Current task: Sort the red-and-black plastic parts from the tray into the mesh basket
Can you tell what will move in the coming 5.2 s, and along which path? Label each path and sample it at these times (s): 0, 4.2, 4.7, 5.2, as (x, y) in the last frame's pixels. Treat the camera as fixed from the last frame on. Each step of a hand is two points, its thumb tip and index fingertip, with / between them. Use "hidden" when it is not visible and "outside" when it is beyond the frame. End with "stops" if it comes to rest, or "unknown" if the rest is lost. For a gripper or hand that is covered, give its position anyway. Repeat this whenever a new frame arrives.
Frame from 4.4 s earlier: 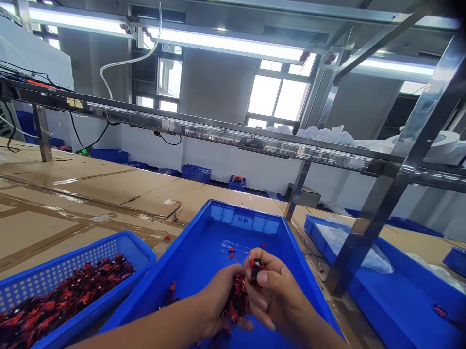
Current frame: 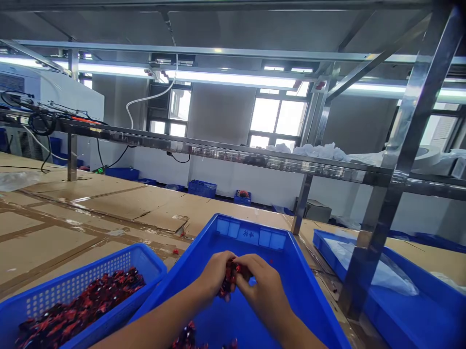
handful of red-and-black plastic parts: (230, 277) (237, 299) (239, 309) (238, 296)
left hand: (235, 256)/(242, 272) (238, 287)/(235, 296) (242, 283)/(242, 298) (243, 273)/(247, 283)
right hand: (241, 276)/(232, 268) (242, 307)/(235, 301) (242, 311)/(234, 300) (267, 261)/(256, 260)

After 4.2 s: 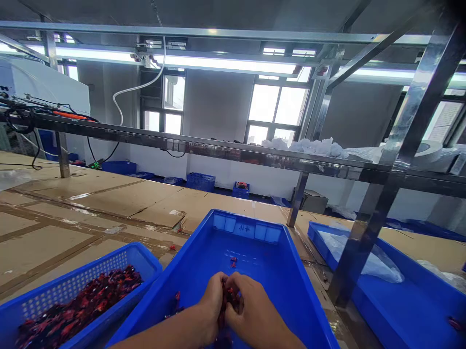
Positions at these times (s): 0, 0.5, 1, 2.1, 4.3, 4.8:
handful of red-and-black plastic parts: (229, 297) (231, 307) (230, 295) (232, 299) (218, 271) (222, 275)
small bunch of red-and-black plastic parts: hidden hidden (253, 277) (275, 294) hidden hidden
left hand: (231, 285)/(228, 294) (234, 282)/(234, 297) (236, 272)/(239, 282) (240, 278)/(243, 290) (222, 255)/(229, 263) (223, 254)/(229, 275)
right hand: (233, 305)/(227, 300) (233, 310)/(225, 300) (257, 265)/(247, 262) (282, 285)/(264, 276) (225, 271)/(220, 260) (227, 281)/(220, 271)

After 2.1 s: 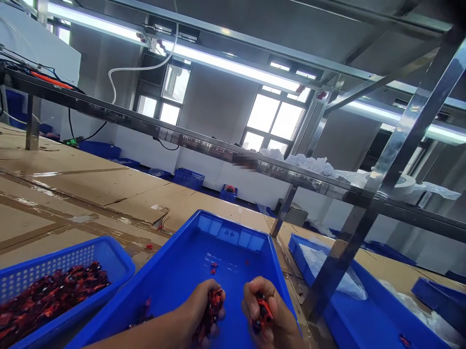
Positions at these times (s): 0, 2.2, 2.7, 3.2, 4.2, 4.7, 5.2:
handful of red-and-black plastic parts: (211, 310) (200, 278) (203, 282) (204, 285) (208, 291) stops
small bunch of red-and-black plastic parts: (262, 310) hidden hidden hidden (252, 329) outside (217, 342)
left hand: (222, 288)/(224, 301) (207, 260)/(212, 270) (207, 259)/(211, 283) unknown
right hand: (271, 301)/(252, 289) (208, 279)/(204, 266) (208, 290)/(202, 278) (205, 287)/(201, 277) (255, 337)/(230, 330) outside (225, 343)/(200, 333)

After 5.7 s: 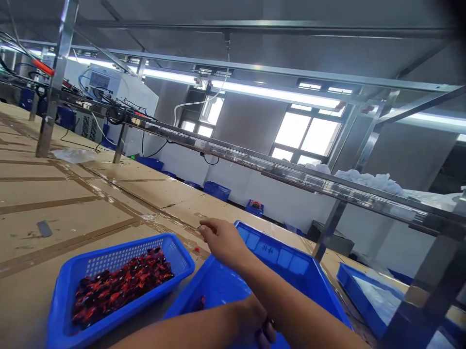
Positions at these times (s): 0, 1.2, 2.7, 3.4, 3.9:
handful of red-and-black plastic parts: hidden (272, 277) (257, 270) (272, 294) (262, 280)
left hand: (285, 307)/(276, 311) (267, 244)/(283, 274) (264, 243)/(271, 251) (273, 254)/(279, 257) (259, 238)/(277, 255)
right hand: (200, 227)/(195, 232) (286, 281)/(283, 270) (303, 264)/(295, 259) (277, 287)/(269, 283) (280, 293)/(275, 284)

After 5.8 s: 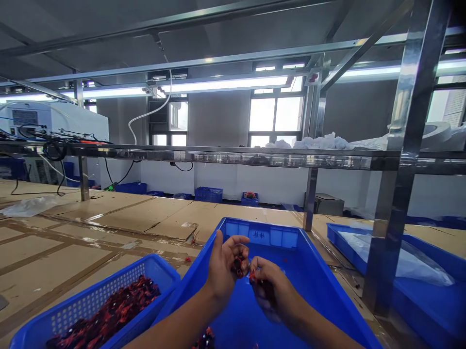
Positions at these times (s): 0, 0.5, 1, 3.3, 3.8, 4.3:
blue mesh basket: (103, 306) (103, 306) (103, 306) (105, 317) (96, 324) (86, 331)
handful of red-and-black plastic parts: (238, 264) (237, 269) (243, 285) hidden hidden hidden
small bunch of red-and-black plastic parts: hidden hidden hidden hidden (221, 328) (236, 322)
left hand: (219, 230)/(248, 241) (217, 237)/(240, 245) (230, 246)/(252, 263) (113, 290)/(102, 308) unknown
right hand: (255, 274)/(253, 276) (242, 281)/(244, 276) (245, 275)/(246, 277) outside outside (226, 338)/(239, 344)

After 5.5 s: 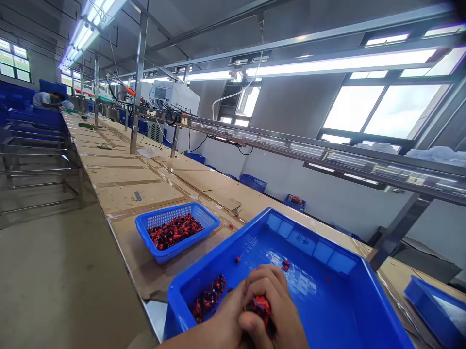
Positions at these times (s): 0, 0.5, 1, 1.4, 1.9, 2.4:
handful of red-and-black plastic parts: hidden (219, 274) (213, 268) stops
small bunch of red-and-black plastic parts: (259, 311) (268, 312) (276, 313) (283, 314) (279, 292) (268, 307)
left hand: (262, 278)/(250, 286) (228, 248)/(233, 256) (217, 245)/(222, 246) stops

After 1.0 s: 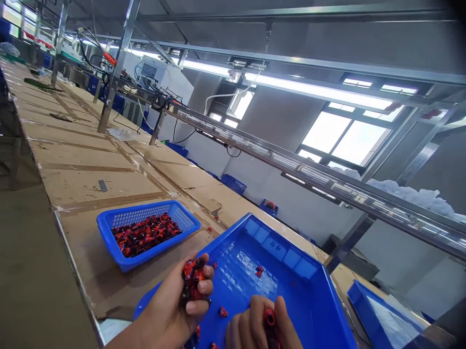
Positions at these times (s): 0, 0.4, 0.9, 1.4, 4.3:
small bunch of red-and-black plastic parts: (262, 336) (269, 336) (264, 310) (252, 328) hidden

